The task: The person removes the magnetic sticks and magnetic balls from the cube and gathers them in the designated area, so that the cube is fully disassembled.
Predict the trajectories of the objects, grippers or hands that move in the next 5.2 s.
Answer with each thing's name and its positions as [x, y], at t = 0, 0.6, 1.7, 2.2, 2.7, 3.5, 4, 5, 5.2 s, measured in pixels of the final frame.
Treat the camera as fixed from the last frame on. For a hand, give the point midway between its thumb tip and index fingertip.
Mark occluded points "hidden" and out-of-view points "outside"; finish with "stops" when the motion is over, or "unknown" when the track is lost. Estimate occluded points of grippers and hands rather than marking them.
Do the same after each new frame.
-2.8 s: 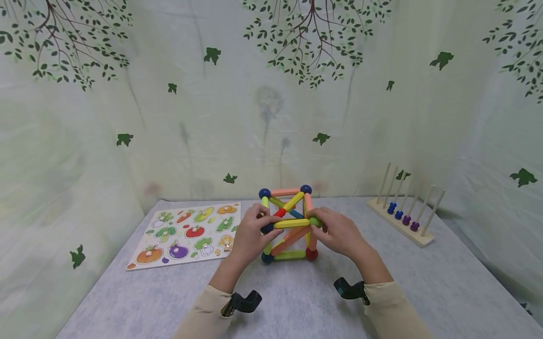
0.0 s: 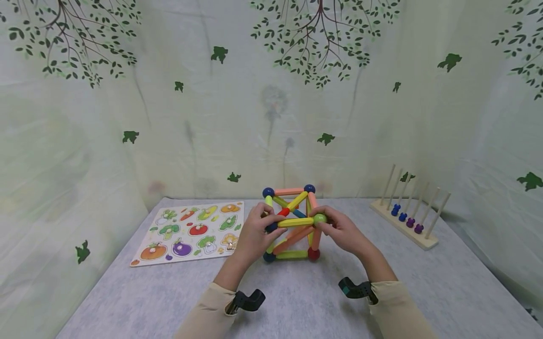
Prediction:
green magnetic ball: [320, 219] [320, 220] [320, 218] [335, 215] [350, 215] [348, 220] [349, 217] hidden hidden
right hand: [304, 220] [304, 219] [307, 215] [320, 211] [336, 212] [343, 218] [344, 215] [325, 201] [311, 208]

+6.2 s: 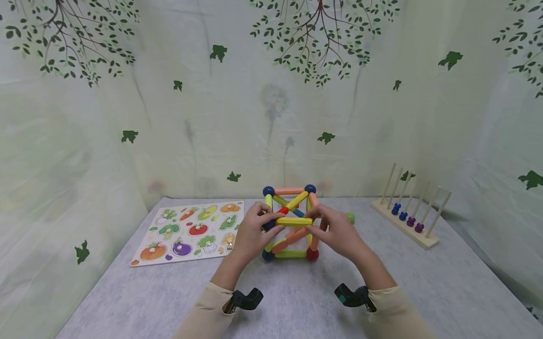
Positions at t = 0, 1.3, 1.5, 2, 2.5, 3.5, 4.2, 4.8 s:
yellow magnetic stick: [294, 221] [367, 224] [372, 232] [383, 245] stops
right hand: [298, 222] [355, 207] [358, 215] [365, 227] [370, 230] [355, 201] [313, 205] [311, 209]

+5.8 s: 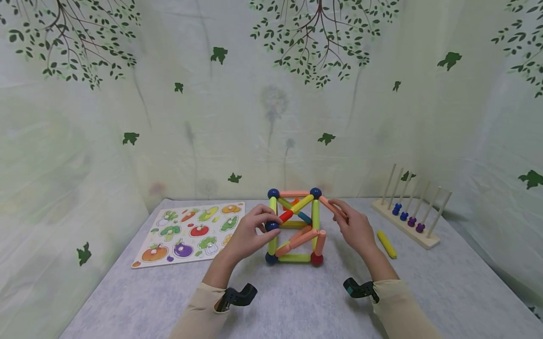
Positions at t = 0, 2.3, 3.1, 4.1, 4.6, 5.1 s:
salmon magnetic stick: [332, 208] [377, 236] [375, 242] [375, 238] [376, 235] [374, 232]
right hand: [324, 208] [364, 236] [361, 245] [365, 236] [367, 233] [362, 226]

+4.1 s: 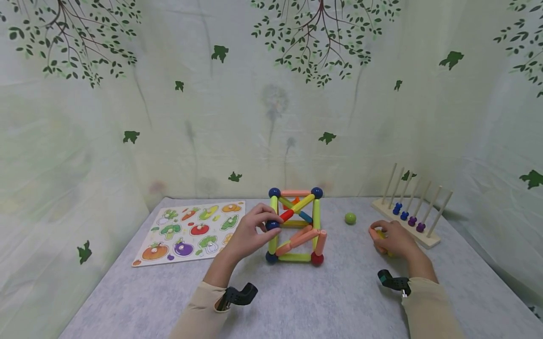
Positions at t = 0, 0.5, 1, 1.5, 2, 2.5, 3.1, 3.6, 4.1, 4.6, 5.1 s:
salmon magnetic stick: [305, 238] [307, 238] [308, 238] [308, 238] [308, 237] [308, 237] [305, 235] [305, 235] [305, 234] [318, 221] [348, 208]
right hand: [366, 235] [367, 232] [363, 225] [344, 211] [311, 226] [302, 235] [299, 234] [299, 234] [301, 234] [314, 223] [346, 211]

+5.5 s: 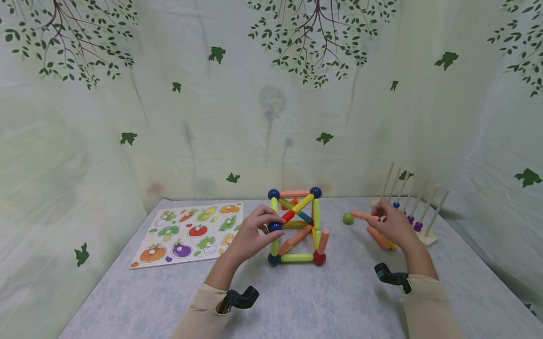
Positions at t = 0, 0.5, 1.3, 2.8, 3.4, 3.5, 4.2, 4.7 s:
salmon magnetic stick: [367, 217] [371, 230] [371, 234] [383, 231] [387, 230] [390, 230] [393, 227] [403, 234]
right hand: [361, 218] [364, 231] [367, 236] [377, 230] [381, 231] [383, 230] [378, 220] [318, 226]

